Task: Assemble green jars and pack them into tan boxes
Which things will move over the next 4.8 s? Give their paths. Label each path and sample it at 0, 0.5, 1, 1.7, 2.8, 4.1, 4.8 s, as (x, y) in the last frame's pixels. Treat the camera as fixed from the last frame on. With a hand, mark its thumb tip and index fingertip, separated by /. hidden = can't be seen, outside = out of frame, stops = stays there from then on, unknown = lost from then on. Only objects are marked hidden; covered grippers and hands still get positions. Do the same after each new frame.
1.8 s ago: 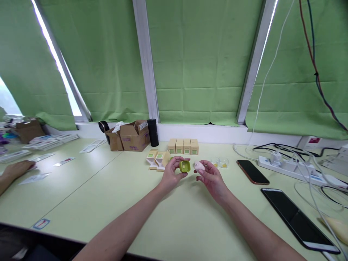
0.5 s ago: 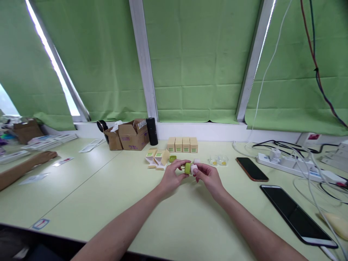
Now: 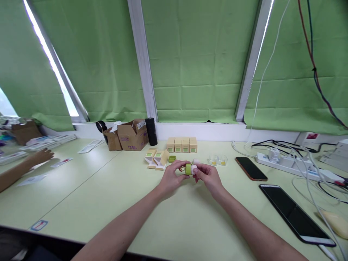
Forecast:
left hand: (189, 176)/(191, 163) (189, 176)/(192, 164) (191, 176)/(192, 163) (191, 173)/(190, 157) (191, 168)/(191, 159) (194, 170)/(193, 160) (193, 170)/(193, 161)
right hand: (192, 168)/(191, 169) (192, 169)/(190, 170) (193, 166)/(190, 164) (194, 165)/(193, 166) (194, 173)/(187, 162) stops

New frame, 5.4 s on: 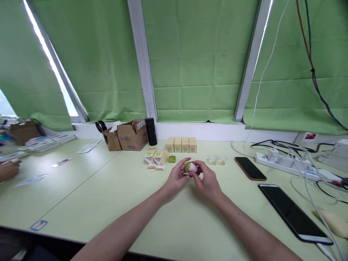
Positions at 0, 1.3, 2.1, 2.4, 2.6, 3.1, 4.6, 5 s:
green square jar lid: (188, 167) (191, 167) (185, 160) (184, 160) (184, 159) (181, 158) (186, 161) (188, 163)
small white jar insert: (192, 168) hidden (187, 164) (187, 164) (186, 164) (184, 161) (188, 165) (190, 168)
clear jar with yellow label: (212, 161) (212, 161) (213, 163) (203, 168) (196, 174) (192, 175) (193, 170) (193, 170)
left hand: (194, 176)/(192, 158) (190, 172)/(191, 161) (185, 161)/(187, 163) (184, 160)/(186, 163) (184, 160)/(185, 162) (181, 158)/(183, 161) (186, 162)/(187, 164) (188, 164)/(188, 166)
right hand: (193, 172)/(192, 164) (202, 160)/(198, 169) (217, 164)/(215, 159) (209, 168)/(206, 168) (203, 173)/(199, 174) (195, 177)/(194, 167) (195, 171)/(194, 162) (195, 172)/(195, 162)

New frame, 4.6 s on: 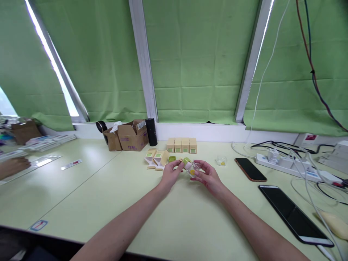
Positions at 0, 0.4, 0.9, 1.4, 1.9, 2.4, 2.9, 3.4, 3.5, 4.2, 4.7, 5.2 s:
green square jar lid: (186, 162) (188, 164) (189, 165) (191, 166) (192, 166) (192, 166) (195, 163) (192, 166) (192, 167) (190, 172) stops
small white jar insert: (188, 166) (190, 168) (192, 169) hidden hidden hidden (197, 166) hidden hidden hidden hidden hidden
clear jar with yellow label: (193, 170) (193, 170) (193, 171) (193, 171) (194, 169) (193, 169) (197, 168) (193, 169) (193, 170) (190, 177) stops
left hand: (186, 162)/(187, 164) (188, 165)/(189, 166) (190, 166)/(190, 166) (190, 168)/(188, 162) (193, 175)/(189, 161) (191, 173)/(190, 164) (190, 170)/(187, 162) (192, 171)/(186, 161) (194, 174)/(187, 160) (190, 178)/(191, 167) (190, 182)/(192, 171) (173, 166)/(175, 161)
right hand: (195, 172)/(195, 162) (195, 172)/(195, 163) (195, 173)/(195, 163) (194, 174)/(193, 165) (196, 169)/(196, 159) (196, 167)/(194, 160) (202, 163)/(198, 161) (198, 168)/(198, 160) (196, 170)/(198, 159) (202, 164)/(202, 159) stops

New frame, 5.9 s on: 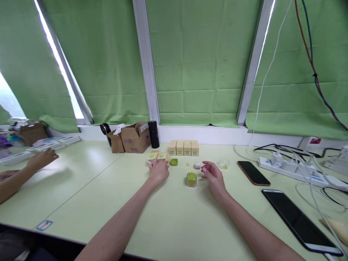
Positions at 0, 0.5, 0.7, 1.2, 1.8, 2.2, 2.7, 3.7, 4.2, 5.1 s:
small tan box with green label: (164, 157) (173, 146) (189, 150) (204, 158) (195, 171) (190, 172) (186, 158) (193, 161) stops
left hand: (166, 167)/(168, 170) (176, 163)/(182, 156) (184, 172)/(194, 164) (193, 186)/(202, 180) (186, 175)/(188, 162) (185, 175)/(184, 168) (186, 169)/(183, 159) (186, 168)/(183, 156) (189, 171)/(189, 161) (190, 171)/(190, 164)
right hand: (203, 167)/(203, 163) (202, 166)/(203, 162) (200, 165)/(202, 161) (202, 166)/(202, 160) (196, 182)/(196, 164) (200, 179)/(196, 168) (204, 174)/(204, 161) (201, 171)/(197, 161) (199, 172)/(195, 163) (198, 172)/(196, 165)

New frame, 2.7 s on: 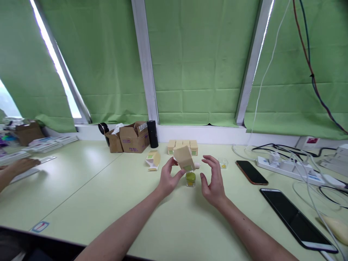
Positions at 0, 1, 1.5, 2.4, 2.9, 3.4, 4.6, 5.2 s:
small tan box with green label: (184, 158) (191, 161) (190, 162) (190, 162) (193, 163) (194, 163) (190, 160) (190, 161)
left hand: (184, 169)/(181, 159) (185, 168)/(182, 156) (188, 171)/(187, 161) (188, 171)/(189, 164) (192, 177)/(191, 161) (195, 182)/(191, 159) (189, 171)/(186, 162) (189, 170)/(188, 162)
right hand: (203, 174)/(202, 161) (200, 171)/(195, 161) (197, 172)/(194, 162) (196, 171)/(195, 165) (199, 169)/(197, 163) (198, 169)/(197, 163) (194, 174)/(193, 165) (195, 171)/(193, 165)

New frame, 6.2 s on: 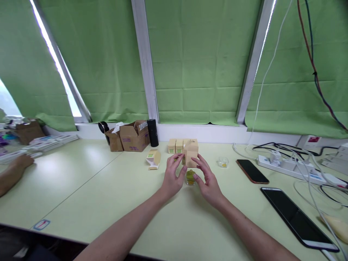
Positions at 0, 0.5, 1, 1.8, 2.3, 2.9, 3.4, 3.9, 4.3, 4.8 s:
green square jar lid: (190, 175) (190, 175) (192, 175) (197, 172) (203, 165) (199, 164) (196, 166) (194, 172) (192, 175) (192, 177)
clear jar with yellow label: (190, 181) (190, 181) (191, 180) (197, 177) (201, 169) (195, 166) (193, 169) (192, 175) hidden hidden
small tan box with green label: (191, 156) (180, 159) (178, 164) (183, 171) (185, 173) (192, 179) stops
left hand: (186, 167)/(186, 155) (182, 161)/(176, 154) (179, 167)/(176, 158) (179, 165)/(182, 164) (181, 164)/(181, 158) (187, 173)/(189, 161) stops
right hand: (194, 174)/(192, 159) (193, 178)/(187, 163) (195, 180)/(191, 168) (200, 178)/(199, 169) (202, 169)/(202, 162) (200, 169)/(198, 158) (199, 173)/(194, 162) (197, 178)/(194, 171) (197, 172)/(194, 174) (195, 173)/(192, 176)

